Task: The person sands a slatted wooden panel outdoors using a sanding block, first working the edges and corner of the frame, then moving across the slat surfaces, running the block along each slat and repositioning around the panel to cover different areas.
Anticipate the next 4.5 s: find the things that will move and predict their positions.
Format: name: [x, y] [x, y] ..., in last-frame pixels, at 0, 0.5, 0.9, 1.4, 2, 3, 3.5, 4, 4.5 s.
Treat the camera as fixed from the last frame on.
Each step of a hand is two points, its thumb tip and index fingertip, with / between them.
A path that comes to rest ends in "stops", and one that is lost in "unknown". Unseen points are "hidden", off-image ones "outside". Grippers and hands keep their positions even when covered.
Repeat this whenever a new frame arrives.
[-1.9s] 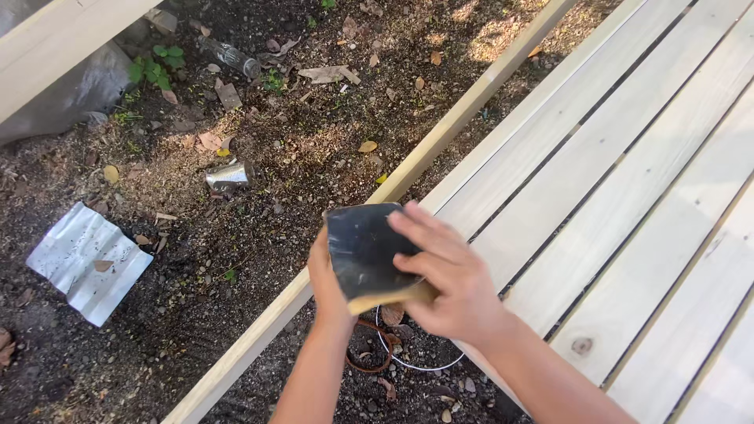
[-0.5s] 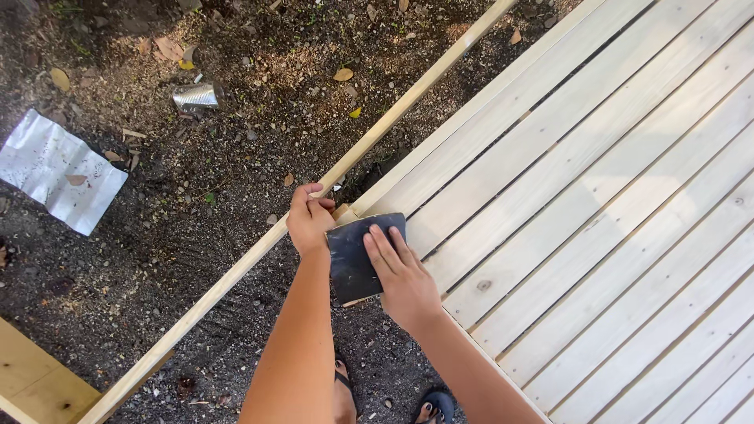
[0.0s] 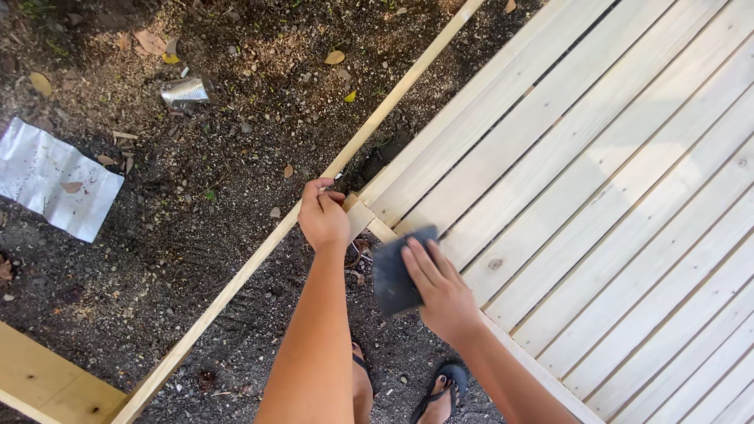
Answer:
dark folded sandpaper sheet: [404, 271] [415, 281] [419, 273] [380, 172] [366, 163] [376, 172] [386, 161] [376, 163] [402, 152]
left hand: [319, 194]/[330, 181] [321, 191]/[330, 181] [321, 190]/[327, 177] [321, 193]/[327, 174] [324, 195]/[314, 173] [319, 196]/[322, 199] [323, 197]/[326, 199] [316, 196]/[319, 195] [321, 199]/[324, 199]
right hand: [433, 301]/[408, 250] [441, 308]/[417, 259] [456, 292]/[419, 253] [372, 199]/[358, 170] [366, 195]/[353, 179] [383, 199]/[363, 174] [402, 192]/[377, 170] [380, 167]/[397, 172] [399, 173]/[393, 141]

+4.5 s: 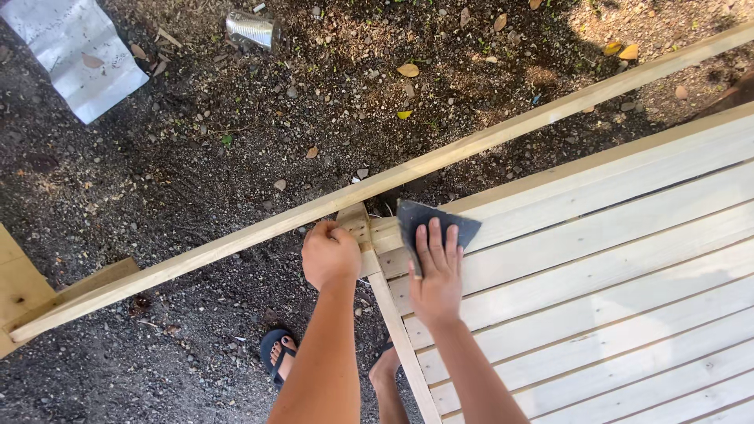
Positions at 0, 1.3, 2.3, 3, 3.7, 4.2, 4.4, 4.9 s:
dark folded sandpaper sheet: [434, 230] [406, 242] [535, 264] [516, 271] [422, 278] [436, 275] [449, 291] [424, 293]
right hand: [420, 247]/[430, 215] [401, 283]/[391, 242] [519, 288]/[534, 249] [472, 267]/[493, 237] [399, 307]/[386, 273] [410, 305]/[406, 267] [434, 320]/[412, 288] [403, 312]/[387, 277]

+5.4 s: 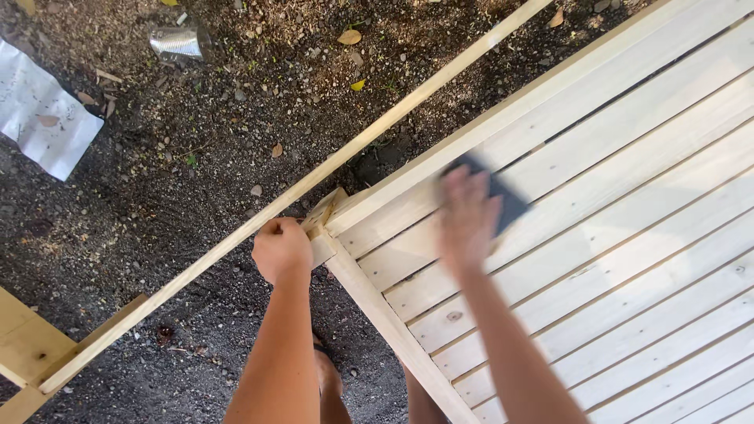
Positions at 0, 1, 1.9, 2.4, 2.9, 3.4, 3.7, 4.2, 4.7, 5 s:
dark folded sandpaper sheet: [483, 198] [543, 197] [473, 254] [472, 254] [491, 246] [481, 224] [472, 202] [467, 210] [439, 202] [463, 208]
left hand: [284, 222]/[291, 225] [306, 231]/[311, 207] [391, 240]/[393, 240] [375, 245]/[388, 216] [369, 250]/[366, 209] [371, 241]/[368, 199] stops
right hand: [442, 205]/[454, 163] [497, 203]/[508, 173] [433, 260]/[448, 226] [433, 264]/[450, 224] [466, 267]/[463, 222] [468, 255]/[440, 240] [463, 225]/[433, 205] [468, 240]/[434, 230] [470, 202]/[434, 185] [459, 231]/[435, 222]

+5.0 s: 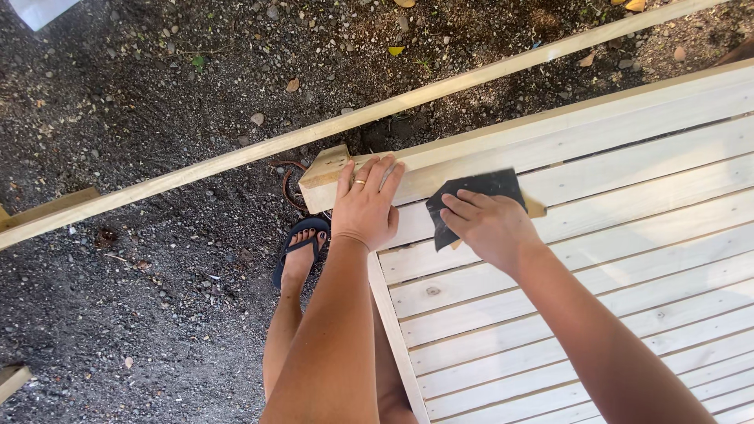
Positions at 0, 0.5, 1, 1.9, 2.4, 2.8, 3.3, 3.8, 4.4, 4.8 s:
dark folded sandpaper sheet: [479, 205] [461, 219] [434, 218] [435, 204] [431, 211] [489, 220] [497, 215] [477, 213] [478, 212] [496, 199]
left hand: [387, 208]/[399, 164] [387, 208]/[400, 164] [390, 205]/[401, 162] [388, 204]/[393, 189] stops
right hand: [469, 224]/[451, 209] [446, 231]/[437, 214] [430, 235]/[418, 216] [426, 201]/[425, 164] [417, 201]/[411, 192] [451, 220]/[447, 217] [451, 228]/[449, 226] [423, 224]/[423, 222] [431, 217]/[432, 215] [476, 236]/[462, 181]

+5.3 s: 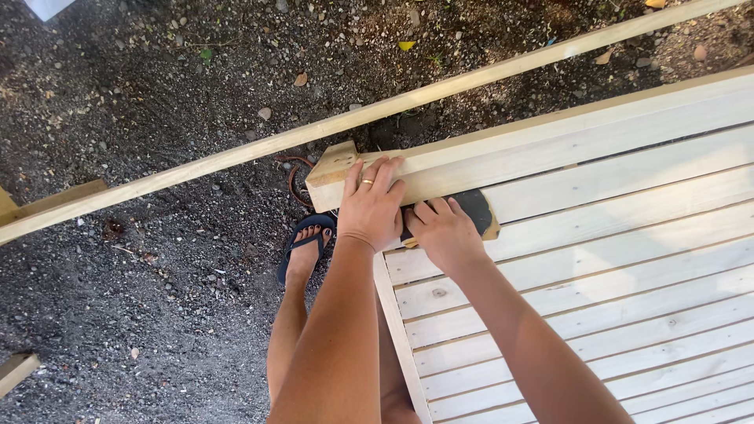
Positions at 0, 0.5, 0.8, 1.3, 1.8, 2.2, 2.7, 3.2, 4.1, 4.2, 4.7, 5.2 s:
dark folded sandpaper sheet: [454, 216] [539, 205] [584, 195] [540, 197] [534, 194] [556, 190] [477, 206] [511, 200] [471, 207] [456, 209] [472, 207] [486, 207]
right hand: [434, 226]/[422, 216] [505, 207]/[503, 205] [551, 194]/[544, 192] [513, 206]/[505, 200] [510, 202]/[503, 195] [519, 197]/[516, 194] [454, 222]/[452, 217] [499, 208]/[495, 199] [437, 226]/[438, 224] [428, 226]/[430, 226] [437, 221]/[436, 220] [451, 219]/[451, 217]

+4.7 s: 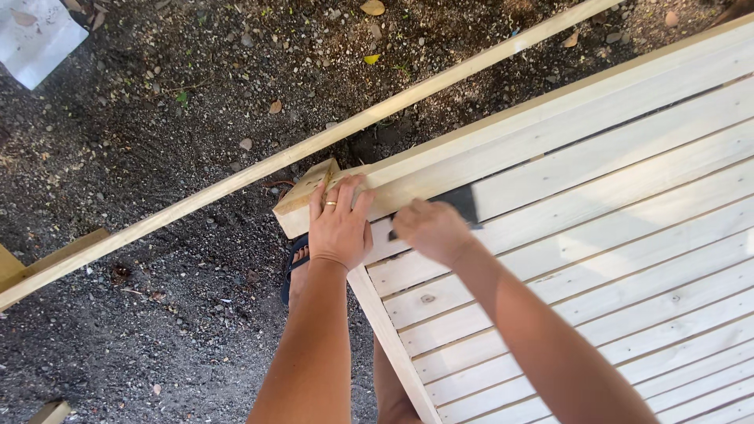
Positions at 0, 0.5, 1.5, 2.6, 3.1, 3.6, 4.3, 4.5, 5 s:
dark folded sandpaper sheet: [445, 210] [460, 208] [469, 234] [600, 259] [435, 339] [412, 324] [404, 316] [407, 319] [412, 309]
left hand: [362, 220]/[371, 193] [361, 221]/[369, 196] [358, 221]/[369, 185] [347, 226]/[363, 196] [345, 235]/[355, 198] [412, 317]/[420, 296] [408, 292]/[412, 277] [394, 285]/[404, 266] [385, 281]/[425, 252]
right hand: [412, 228]/[411, 228] [426, 224]/[427, 223] [428, 243]/[434, 205] [567, 244]/[588, 222] [472, 321]/[458, 325] [422, 317]/[434, 320] [418, 308]/[427, 301] [425, 321]/[442, 311] [431, 304]/[441, 295]

